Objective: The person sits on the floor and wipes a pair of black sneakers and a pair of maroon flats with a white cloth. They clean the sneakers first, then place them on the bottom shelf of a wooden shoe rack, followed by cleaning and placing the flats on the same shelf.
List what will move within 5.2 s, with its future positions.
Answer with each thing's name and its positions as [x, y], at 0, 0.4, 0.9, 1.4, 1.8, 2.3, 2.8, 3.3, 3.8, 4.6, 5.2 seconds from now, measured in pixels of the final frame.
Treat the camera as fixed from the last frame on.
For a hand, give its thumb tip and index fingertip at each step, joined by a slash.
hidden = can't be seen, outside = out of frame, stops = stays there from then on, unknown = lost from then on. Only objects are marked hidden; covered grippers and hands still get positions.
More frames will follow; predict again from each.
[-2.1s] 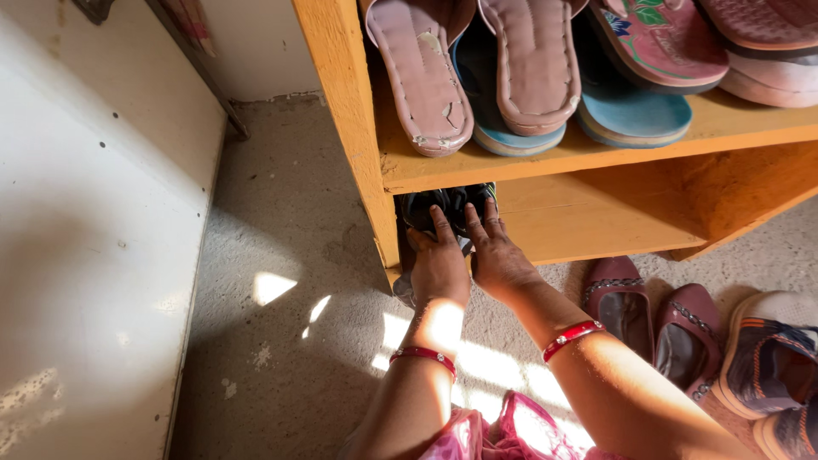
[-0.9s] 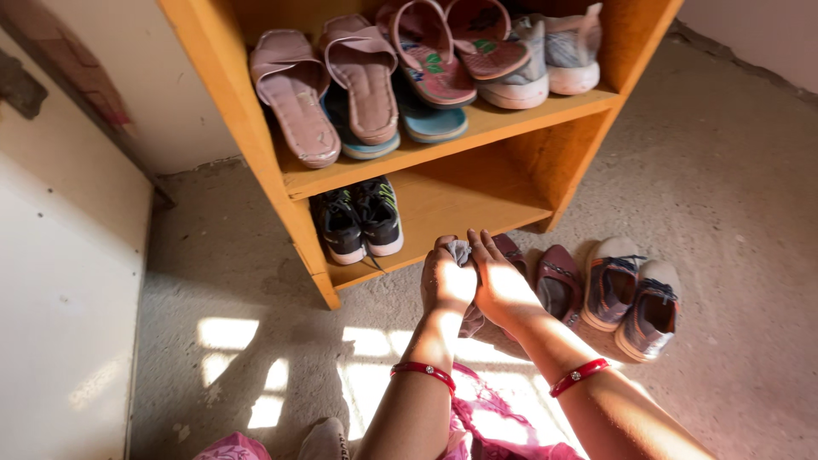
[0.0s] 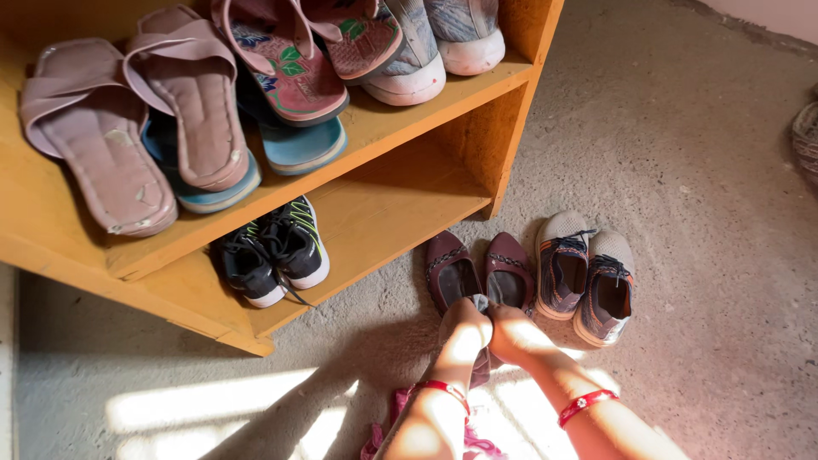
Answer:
maroon flat shoe: [454, 276] [454, 276] [496, 312] [511, 278] [482, 360] [491, 331] [482, 332] [483, 308] [499, 282] [494, 277] [493, 316]
grey-white cloth: [477, 307] [484, 311] [489, 295] [464, 360] [449, 265] [449, 226] [426, 208] [421, 244] [469, 227] [463, 257] [461, 234]
left hand: [487, 323]/[475, 309] [486, 334]/[474, 319] [499, 320]/[485, 300] [509, 318]/[489, 282] [542, 288]/[542, 252] [449, 246]/[441, 222] [463, 234]/[445, 199] [422, 227]/[413, 212] [463, 257]/[450, 206] [464, 274]/[456, 224] [460, 269]/[442, 205]
right hand: [481, 318]/[481, 311] [472, 339]/[482, 321] [511, 270]/[505, 276] [515, 257]/[511, 246] [484, 279]/[482, 257] [487, 270]/[500, 227] [479, 273]/[492, 213] [497, 269]/[505, 211] [524, 255]/[532, 211] [521, 247]/[528, 202] [501, 275]/[493, 222]

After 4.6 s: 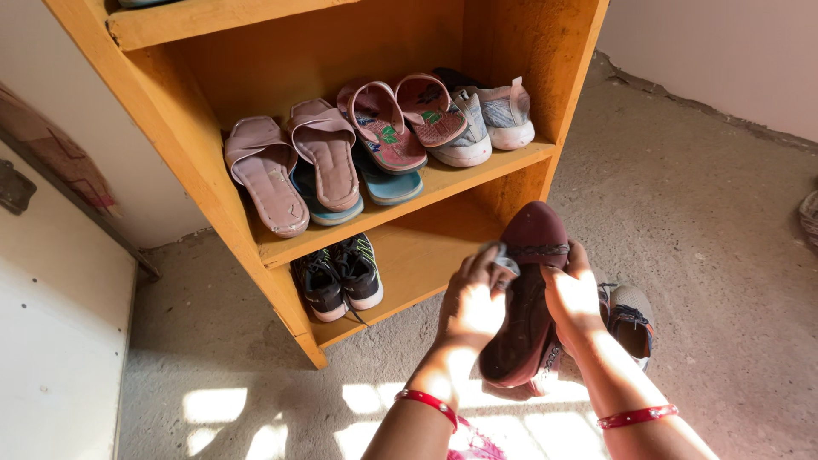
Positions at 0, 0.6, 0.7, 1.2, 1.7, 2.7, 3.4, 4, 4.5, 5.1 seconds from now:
maroon flat shoe: [525, 296] [523, 327] [520, 308] [524, 304] [527, 303] [496, 305] [506, 332] [514, 322] [558, 260] [554, 257]
grey-white cloth: [505, 264] [504, 248] [499, 257] [502, 261] [502, 258] [458, 273] [454, 239] [471, 262] [478, 306] [534, 270]
left hand: [505, 277]/[500, 241] [503, 272]/[493, 227] [502, 270]/[488, 230] [506, 275]/[496, 233] [506, 273]/[493, 243] [478, 272]/[465, 255] [473, 247]/[456, 226] [511, 288]/[515, 267] [556, 341]/[552, 312] [539, 306]/[547, 279]
right hand: [545, 264]/[551, 235] [531, 285]/[526, 247] [540, 279]/[539, 241] [546, 268]/[551, 226] [547, 265]/[551, 224] [507, 267]/[503, 246] [502, 292]/[486, 299] [518, 278]/[501, 270] [552, 254]/[528, 271] [544, 251]/[525, 251]

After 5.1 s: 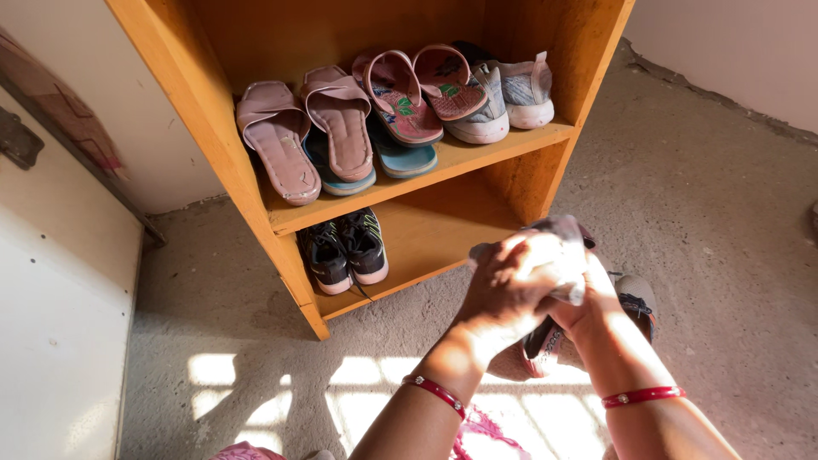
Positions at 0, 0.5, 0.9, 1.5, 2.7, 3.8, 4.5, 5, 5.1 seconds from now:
maroon flat shoe: [574, 243] [558, 233] [519, 259] [521, 230] [508, 247] [520, 299] [511, 327] stops
grey-white cloth: [557, 252] [539, 239] [464, 225] [536, 248] [489, 278] [482, 226] [496, 221] [527, 233] [518, 234]
left hand: [558, 289]/[571, 262] [534, 255]/[533, 242] [472, 228]/[467, 215] [516, 262]/[522, 238] [504, 302]/[510, 302] [508, 264]/[517, 249] [511, 252]/[510, 227] [526, 270]/[541, 244] [521, 263]/[527, 232]
right hand: [564, 236]/[544, 235] [545, 249]/[534, 248] [528, 268]/[509, 282] [532, 280]/[521, 252] [519, 270]/[532, 228] [534, 296]/[516, 283] [519, 312]/[506, 261] [527, 279]/[528, 237] [525, 279]/[527, 231]

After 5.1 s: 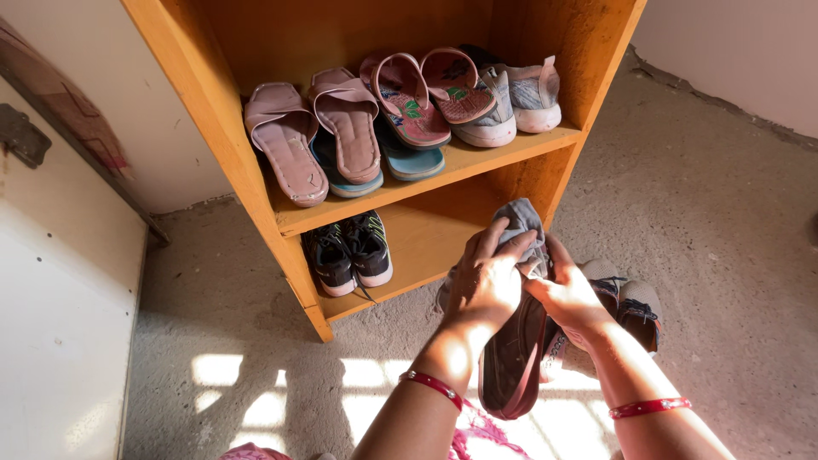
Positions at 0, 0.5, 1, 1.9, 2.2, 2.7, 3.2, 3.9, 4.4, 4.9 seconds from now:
maroon flat shoe: [515, 326] [514, 316] [514, 346] [517, 324] [529, 308] [561, 273] [556, 277] [530, 318] [538, 328] [565, 287]
grey-white cloth: [520, 233] [504, 224] [513, 206] [504, 249] [506, 221] [500, 301] [510, 311] [518, 241] [516, 246] [521, 268]
left hand: [524, 261]/[529, 231] [504, 251]/[507, 226] [518, 215]/[506, 185] [490, 259]/[493, 228] [492, 242]/[493, 211] [501, 292]/[512, 275] [503, 297]/[513, 272] [501, 261]/[508, 225] [492, 259]/[507, 227] [513, 277]/[522, 252]
right hand: [527, 278]/[529, 230] [518, 274]/[535, 221] [505, 282]/[503, 257] [528, 279]/[531, 234] [540, 268]/[547, 227] [586, 256]/[606, 216] [574, 251]/[591, 219] [540, 274]/[542, 236] [540, 286]/[539, 244] [592, 258]/[607, 229]

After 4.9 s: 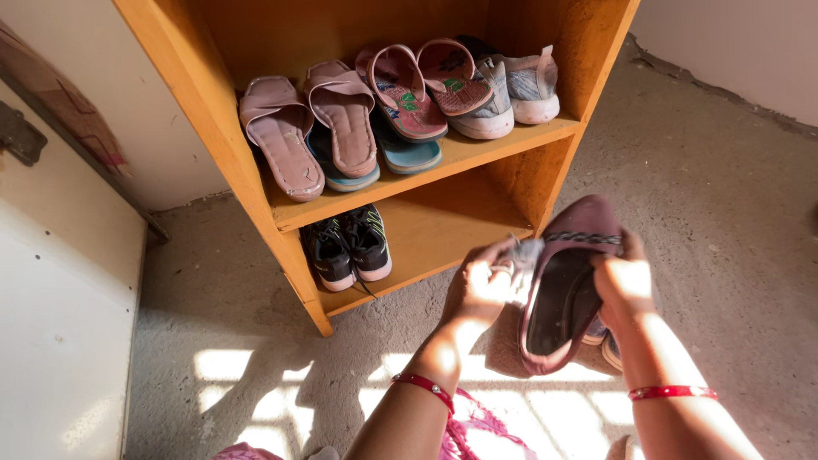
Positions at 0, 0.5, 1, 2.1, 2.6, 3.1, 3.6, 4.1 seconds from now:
maroon flat shoe: [566, 285] [571, 276] [544, 259] [547, 251] [526, 301] [525, 275] [532, 248] [534, 256]
grey-white cloth: [521, 266] [533, 280] [511, 263] [533, 312] [500, 227] [526, 253] [547, 282] [526, 300]
left hand: [513, 275]/[522, 250] [533, 297]/[528, 273] [521, 270]/[506, 254] [519, 300]/[529, 296] [496, 253]/[515, 222] [518, 262]/[515, 234] [529, 292]/[540, 279] [519, 317]/[524, 303]
right hand: [593, 256]/[608, 226] [599, 254]/[616, 233] [569, 238]/[529, 246] [560, 238]/[561, 230] [508, 273]/[508, 256] [541, 264]/[522, 265] [557, 246]/[537, 261] [543, 257]/[544, 231]

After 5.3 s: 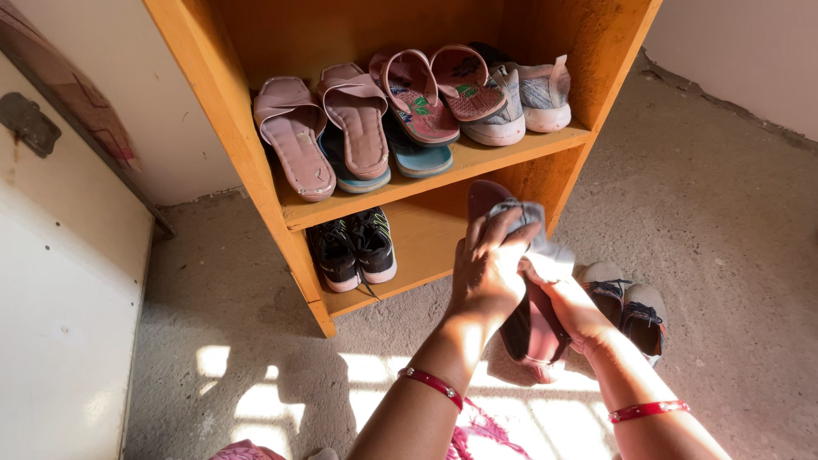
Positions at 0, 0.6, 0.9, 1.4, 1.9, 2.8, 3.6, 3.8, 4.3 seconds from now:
maroon flat shoe: [528, 291] [545, 256] [526, 261] [528, 289] [537, 280] [538, 319] [535, 317] [530, 297] [566, 276]
grey-white cloth: [537, 239] [522, 259] [501, 245] [547, 247] [521, 247] [507, 234] [506, 242] [508, 252] [532, 291]
left hand: [515, 259]/[530, 224] [512, 273]/[514, 240] [501, 257]/[492, 211] [536, 279]/[571, 247] [509, 264]/[513, 218] [515, 260]/[519, 230] [501, 263]/[504, 213] [506, 268]/[492, 220] [531, 308]/[519, 307]
right hand: [531, 272]/[514, 269] [552, 264]/[541, 247] [538, 281]/[523, 245] [532, 280]/[541, 254] [540, 262]/[544, 239] [531, 274]/[539, 246] [523, 278]/[532, 237] [536, 274]/[539, 234] [578, 250]/[582, 240]

